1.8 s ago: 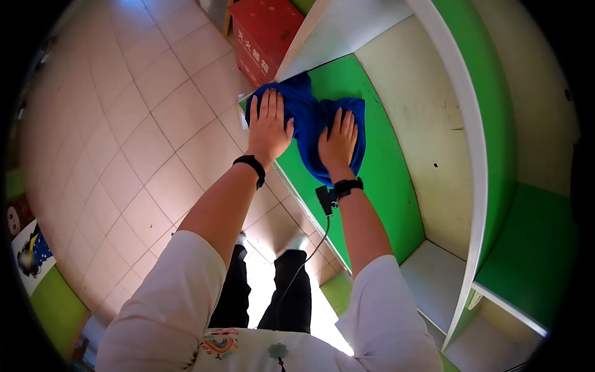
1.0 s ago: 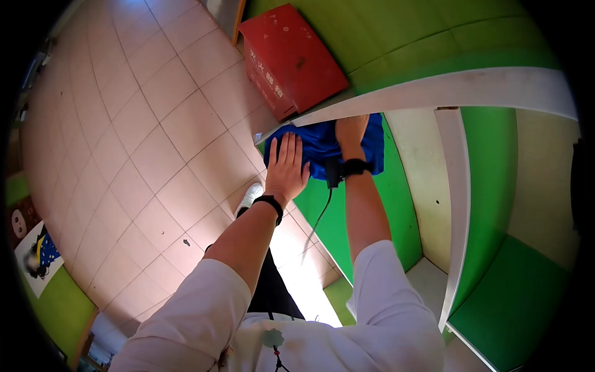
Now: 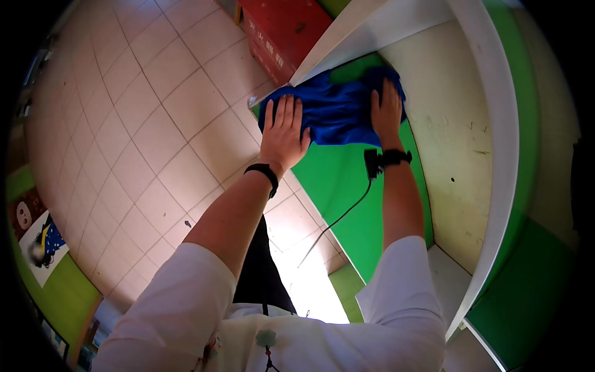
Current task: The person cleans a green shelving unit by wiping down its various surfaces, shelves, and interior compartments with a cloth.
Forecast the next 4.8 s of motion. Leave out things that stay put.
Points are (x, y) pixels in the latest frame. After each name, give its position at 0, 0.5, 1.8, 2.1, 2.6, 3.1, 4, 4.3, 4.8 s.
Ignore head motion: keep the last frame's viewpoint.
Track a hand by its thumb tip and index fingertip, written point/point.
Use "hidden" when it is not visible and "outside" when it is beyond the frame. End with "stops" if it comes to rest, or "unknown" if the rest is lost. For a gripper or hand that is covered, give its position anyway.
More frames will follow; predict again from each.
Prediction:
blue cloth: (335, 112) (369, 169) hidden (389, 105) (477, 141) hidden (262, 196) (272, 224) (322, 172)
left hand: (308, 130)/(299, 101) (334, 197)/(344, 173) unknown
right hand: (373, 92)/(386, 78) (402, 190)/(411, 192) unknown

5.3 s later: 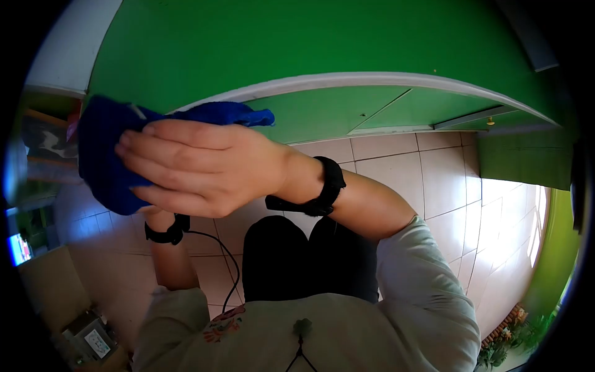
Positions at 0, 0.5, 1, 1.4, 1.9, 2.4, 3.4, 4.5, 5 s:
blue cloth: (116, 130) (276, 121) (303, 113) (273, 128) (211, 142) (295, 123) (273, 132) (326, 134) (294, 136)
left hand: (162, 151)/(124, 145) (276, 132)/(259, 110) (291, 115)/(238, 101) (245, 137)/(196, 137) (185, 143)/(141, 140) (280, 129)/(244, 115) (250, 122)/(194, 130) (309, 137)/(298, 121) (251, 137)/(214, 141)
right hand: (164, 191)/(151, 177) (265, 129)/(260, 118) (303, 114)/(371, 81) (320, 123)/(390, 109) (239, 134)/(222, 128) (310, 115)/(353, 94) (287, 131)/(285, 113) (336, 127)/(376, 112) (314, 130)/(332, 113)

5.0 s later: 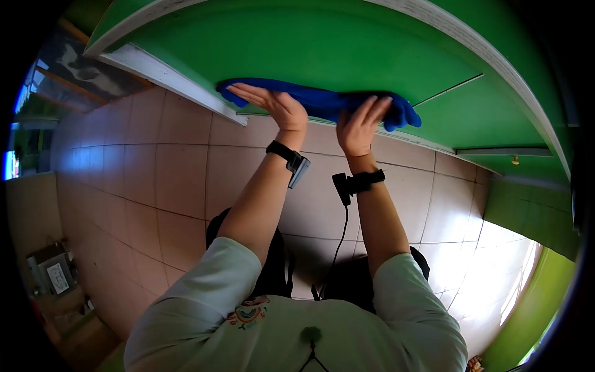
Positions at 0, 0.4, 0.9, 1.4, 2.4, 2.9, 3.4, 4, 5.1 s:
blue cloth: (324, 102) (270, 100) (329, 119) (334, 118) (223, 97) (182, 93) (206, 88) (234, 91) (182, 60)
left hand: (278, 86)/(235, 83) (254, 92)/(209, 85) (275, 106)/(266, 106) (299, 101)/(273, 103) (168, 80)/(140, 80) (103, 77)/(88, 63) (131, 66)/(132, 61) (146, 74)/(151, 68) (131, 54)/(127, 51)
right hand: (344, 107)/(370, 93) (290, 117)/(279, 101) (350, 126)/(363, 113) (367, 126)/(392, 117) (261, 78)/(237, 67) (265, 85)/(242, 64) (282, 92)/(262, 70) (311, 99)/(289, 73) (191, 59)/(175, 19)

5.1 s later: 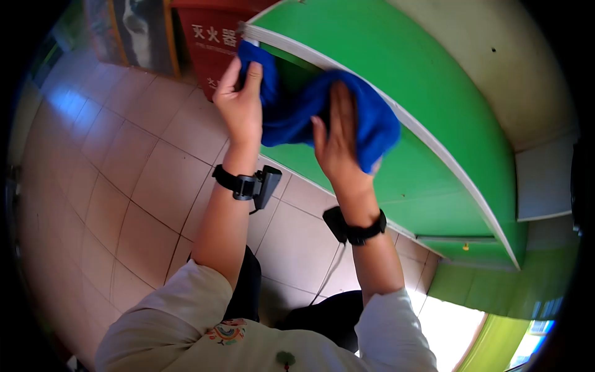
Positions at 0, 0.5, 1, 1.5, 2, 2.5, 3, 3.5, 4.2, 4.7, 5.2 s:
blue cloth: (305, 110) (280, 99) (284, 86) (299, 62) (337, 121) (334, 130) (347, 136) (337, 132) (397, 155) (434, 191) (429, 196)
left hand: (256, 62)/(245, 52) (252, 62)/(244, 48) (254, 62)/(247, 48) (245, 61)/(245, 53) (244, 60)/(242, 52) (244, 62)/(243, 53) (243, 61)/(242, 53) (244, 61)/(244, 53) (340, 92)/(299, 53) (429, 179)/(446, 138) (407, 186)/(417, 163)
right hand: (316, 116)/(332, 83) (296, 102)/(303, 58) (292, 98)/(303, 52) (255, 84)/(261, 38) (354, 137)/(391, 111) (362, 150)/(384, 120) (378, 155)/(402, 119) (368, 143)/(389, 108) (424, 180)/(457, 172) (424, 190)/(451, 171) (434, 204)/(452, 195)

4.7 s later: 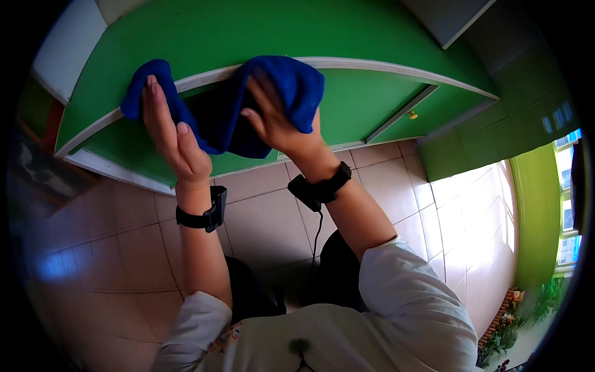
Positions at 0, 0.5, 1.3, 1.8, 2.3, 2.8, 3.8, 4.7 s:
blue cloth: (228, 113) (281, 107) (315, 104) (323, 106) (356, 95) (343, 128) (338, 125) (345, 127)
left hand: (182, 121)/(152, 82) (257, 118)/(233, 96) (277, 118)/(257, 92) (277, 121)/(260, 92) (321, 104)/(320, 77) (308, 145)/(315, 124) (299, 145)/(305, 120) (313, 144)/(312, 134)
right hand: (243, 115)/(248, 73) (292, 110)/(302, 85) (355, 79)/(391, 75) (353, 81)/(390, 75) (395, 74)/(422, 75) (367, 112)/(389, 113) (354, 107)/(373, 91) (364, 108)/(390, 102)

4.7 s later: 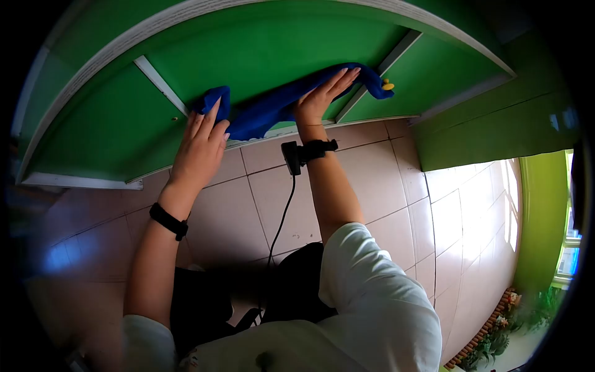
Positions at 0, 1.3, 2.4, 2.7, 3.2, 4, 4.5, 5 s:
blue cloth: (274, 107) (341, 81) (371, 91) (415, 80) (408, 86) (420, 89) (416, 83) (436, 80)
left hand: (227, 134)/(226, 120) (286, 94)/(282, 89) (370, 106)/(373, 79) (368, 113)/(369, 85) (356, 126)/(356, 98) (382, 109)/(399, 84) (384, 96)/(398, 64) (391, 94)/(403, 57)
right hand: (309, 78)/(347, 66) (405, 38)/(417, 52) (389, 95)/(396, 90) (428, 67)/(464, 67) (441, 69)/(454, 67) (427, 55)/(450, 39) (427, 66)/(452, 51) (454, 63)/(479, 63)

